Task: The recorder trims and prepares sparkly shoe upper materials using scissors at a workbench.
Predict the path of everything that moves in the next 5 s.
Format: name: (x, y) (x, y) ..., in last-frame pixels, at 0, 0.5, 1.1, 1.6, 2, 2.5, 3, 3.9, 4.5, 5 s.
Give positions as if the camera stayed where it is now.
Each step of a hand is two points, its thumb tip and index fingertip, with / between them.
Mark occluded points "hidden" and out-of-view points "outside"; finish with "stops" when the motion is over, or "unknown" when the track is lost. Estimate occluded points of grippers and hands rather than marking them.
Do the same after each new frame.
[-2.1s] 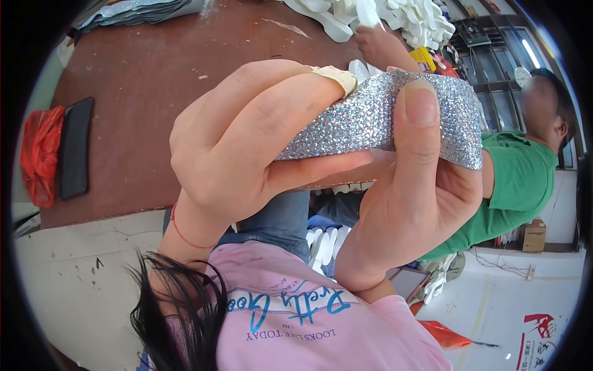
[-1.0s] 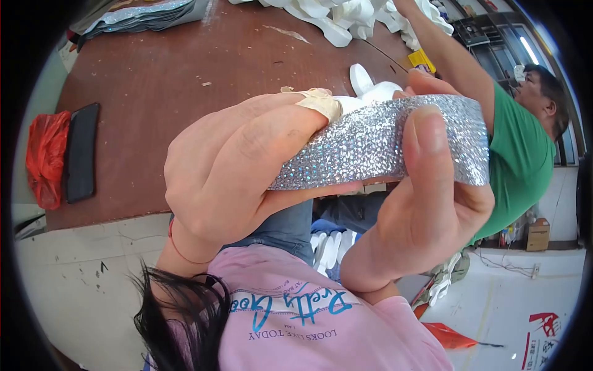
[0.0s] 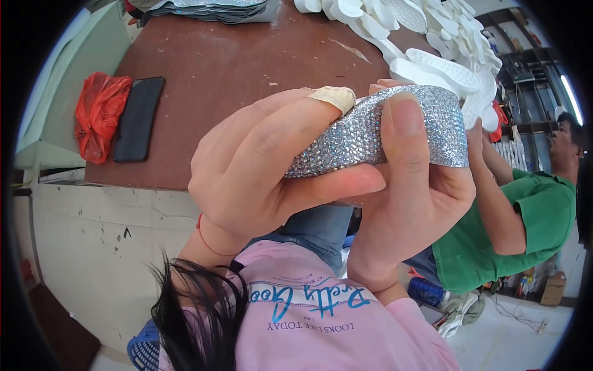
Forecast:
white shoe sole wrapped in silver rhinestone strip: (369, 132) (382, 135) (366, 142) (295, 135) (288, 139) (249, 165) (213, 201) (220, 173) (216, 172) (215, 167)
left hand: (367, 208)/(334, 102) (363, 217)/(333, 107) (350, 249)/(317, 111) (312, 249)/(239, 117) (290, 263)/(227, 136) (256, 266)/(196, 178) (226, 258)/(183, 196) (228, 218)/(204, 175) (226, 218)/(204, 169) (227, 213)/(202, 165)
right hand: (406, 116)/(399, 94) (428, 120)/(422, 101) (400, 122)/(396, 109) (320, 119)/(320, 102) (324, 108)/(322, 97) (260, 148)/(257, 143) (223, 174)/(224, 158) (217, 164)/(223, 149) (215, 161)/(220, 138) (215, 159)/(215, 141)

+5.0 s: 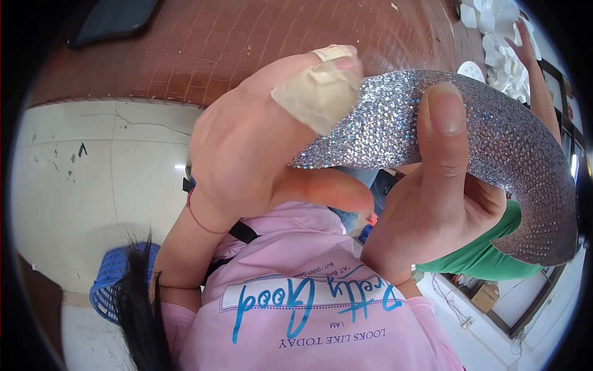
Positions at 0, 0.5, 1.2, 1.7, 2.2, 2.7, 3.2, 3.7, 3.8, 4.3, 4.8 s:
white shoe sole wrapped in silver rhinestone strip: (406, 121) (417, 124) (421, 116) (424, 114) (426, 119) (448, 131) (434, 140) (437, 138) (436, 136) (439, 134) (444, 133)
left hand: (357, 201)/(333, 81) (353, 190)/(342, 80) (397, 212)/(377, 52) (390, 177)/(380, 70) (387, 180)/(383, 76) (408, 185)/(412, 97) (402, 221)/(407, 107) (409, 217)/(425, 109) (400, 204)/(422, 109) (389, 166)/(425, 109) (385, 163)/(427, 109)
right hand: (435, 116)/(457, 84) (477, 115)/(483, 89) (462, 114)/(490, 76) (458, 112)/(477, 67) (466, 119)/(495, 68) (482, 132)/(481, 96) (460, 133)/(460, 107) (458, 131)/(461, 112) (460, 132)/(463, 113) (464, 137)/(469, 114) (460, 138)/(467, 118)

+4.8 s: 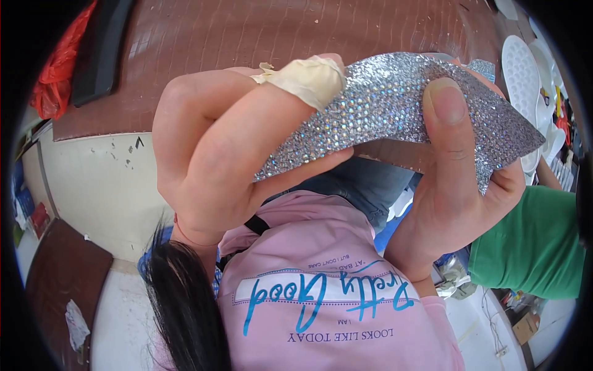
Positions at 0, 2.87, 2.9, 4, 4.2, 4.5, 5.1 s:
white shoe sole wrapped in silver rhinestone strip: (389, 100) (438, 123) (437, 126) (456, 160) (455, 153) (455, 146) (468, 135)
left hand: (323, 153)/(301, 74) (411, 235)/(421, 176) (416, 236)/(423, 180) (432, 184)/(421, 171) (432, 178)/(423, 164) (432, 177)/(426, 163) (457, 172)/(459, 147)
right hand: (429, 105)/(444, 73) (459, 153)/(480, 149) (460, 156)/(480, 150) (462, 195)/(451, 188) (461, 192)/(452, 186) (465, 182)/(455, 184) (470, 171)/(466, 166)

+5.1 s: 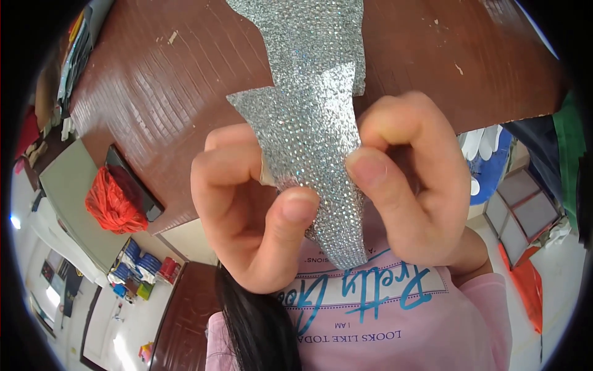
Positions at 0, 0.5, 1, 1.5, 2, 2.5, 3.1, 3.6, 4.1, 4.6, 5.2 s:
white shoe sole wrapped in silver rhinestone strip: (315, 116) (310, 101) (313, 110) (350, 103) (330, 104) (308, 96) (312, 90) (322, 86) (312, 80) (328, 80) (311, 71)
left hand: (299, 196)/(275, 173) (296, 189)/(264, 155) (296, 208)/(289, 182) (331, 199)/(314, 177) (315, 193)/(282, 176) (305, 148)/(276, 139) (279, 142)/(244, 132) (304, 159)/(261, 132) (316, 168)/(277, 149) (330, 174)/(282, 153) (310, 141)/(259, 113)
right hand: (366, 157)/(357, 153) (366, 157)/(356, 138) (364, 168)/(348, 142) (394, 164)/(387, 153) (374, 173)/(369, 169) (348, 169)/(345, 170) (354, 153)/(330, 125) (356, 155)/(349, 138) (343, 166)/(339, 149) (358, 187)/(372, 166) (349, 143)/(355, 116)

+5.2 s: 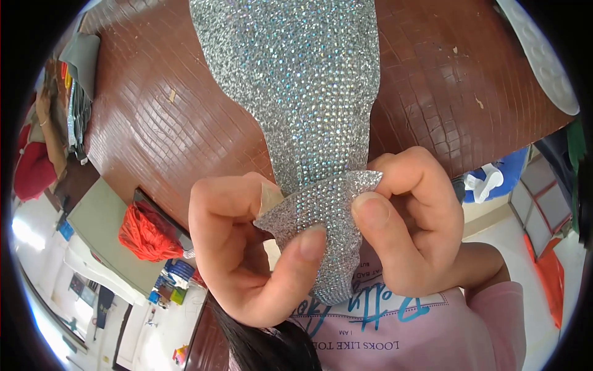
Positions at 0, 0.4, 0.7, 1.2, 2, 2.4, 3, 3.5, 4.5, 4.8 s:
white shoe sole wrapped in silver rhinestone strip: (320, 158) (304, 159) (310, 150) (316, 159) (333, 140) (334, 142) (321, 144) (336, 146) (302, 271) (250, 200)
scissors with red and yellow handles: (66, 72) (66, 72) (66, 72) (66, 72) (66, 72) (66, 72) (66, 72) (66, 72) (132, 139) (52, 222)
left hand: (324, 240)/(275, 227) (299, 236)/(248, 225) (309, 229)/(261, 213) (328, 199)/(311, 177) (329, 230)/(285, 213) (323, 239)/(270, 233) (322, 217)/(275, 188) (365, 203)/(347, 184) (269, 196)/(251, 192) (237, 200)/(227, 189)
right hand: (360, 226)/(366, 203) (350, 227)/(350, 214) (356, 213)/(351, 206) outside/(198, 72) (384, 212)/(369, 185) (356, 221)/(353, 211) (373, 196)/(367, 156) unknown

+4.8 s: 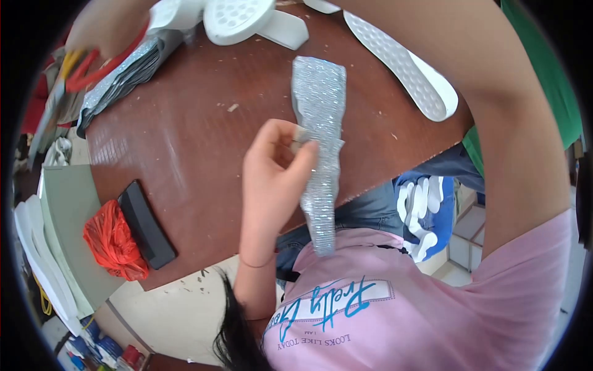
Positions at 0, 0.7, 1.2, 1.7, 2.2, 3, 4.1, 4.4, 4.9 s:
white shoe sole wrapped in silver rhinestone strip: (322, 153) (373, 137) (374, 138) (381, 140) (382, 146) (385, 149) (385, 142) stops
scissors with red and yellow handles: (59, 88) (417, 167) (410, 156) (417, 153) (420, 150) (421, 147) stops
left hand: (312, 152)/(307, 143) (363, 146)/(353, 126) (363, 144)/(346, 121) (366, 142)/(345, 106) (362, 141)/(340, 108) (360, 142)/(342, 111) (368, 140)/(346, 110) stops
right hand: (450, 129)/(448, 104) (429, 219)/(421, 142) (427, 205)/(410, 132) (437, 206)/(414, 133) (445, 204)/(421, 135) (442, 202)/(419, 132) (437, 196)/(420, 132) (449, 203)/(418, 130) (447, 199)/(423, 136)

